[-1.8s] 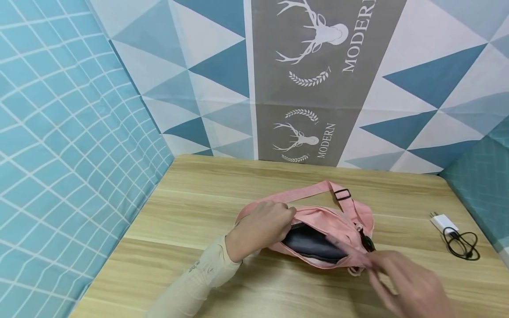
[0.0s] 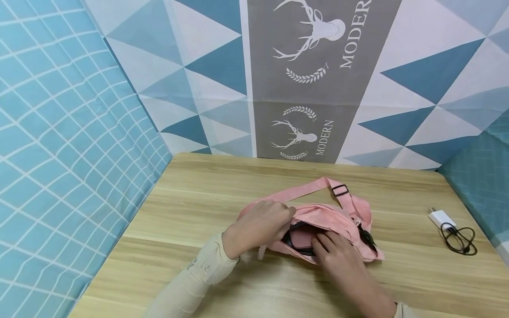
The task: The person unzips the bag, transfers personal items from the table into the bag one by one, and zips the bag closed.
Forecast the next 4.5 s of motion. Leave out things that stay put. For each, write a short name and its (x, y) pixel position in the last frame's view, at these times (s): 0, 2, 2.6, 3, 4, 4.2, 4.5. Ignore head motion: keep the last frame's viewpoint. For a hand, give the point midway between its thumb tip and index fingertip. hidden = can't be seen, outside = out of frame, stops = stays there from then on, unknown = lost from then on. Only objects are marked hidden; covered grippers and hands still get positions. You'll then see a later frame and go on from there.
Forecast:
pink waist bag: (316, 228) (313, 218) stops
white charger with black cable: (450, 229) (447, 224) (445, 225) (434, 220) (398, 204) (389, 205) (368, 211)
left hand: (284, 222) (282, 197) stops
right hand: (312, 247) (441, 214) (451, 230) unknown

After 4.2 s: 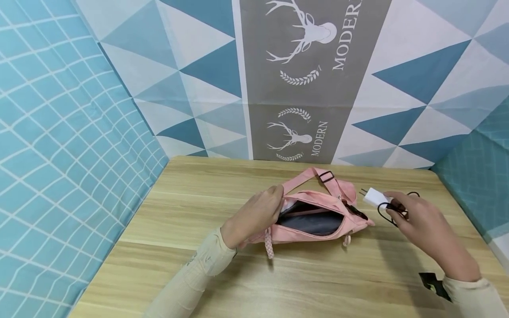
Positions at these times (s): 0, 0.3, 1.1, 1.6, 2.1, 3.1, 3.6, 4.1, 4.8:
white charger with black cable: (383, 204) (363, 210) (301, 225) (300, 222) (298, 221) (302, 220) (305, 226) (305, 226) hidden
left hand: (278, 200) (278, 201) (279, 203) (280, 203) (279, 203) (282, 210) (274, 219) (265, 237) (263, 237)
right hand: (385, 207) (363, 211) (303, 225) (313, 240) (313, 230) (297, 241) (269, 268) (261, 263) (283, 245)

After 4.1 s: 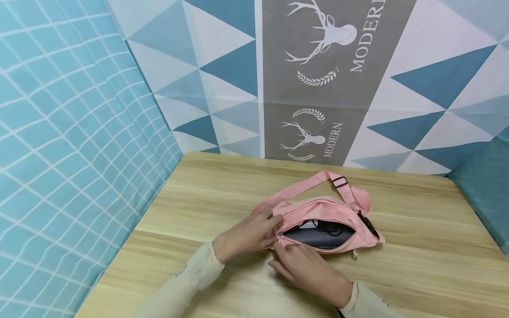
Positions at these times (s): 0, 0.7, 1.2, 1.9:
right hand: (271, 259) (294, 243) (306, 248) (338, 246)

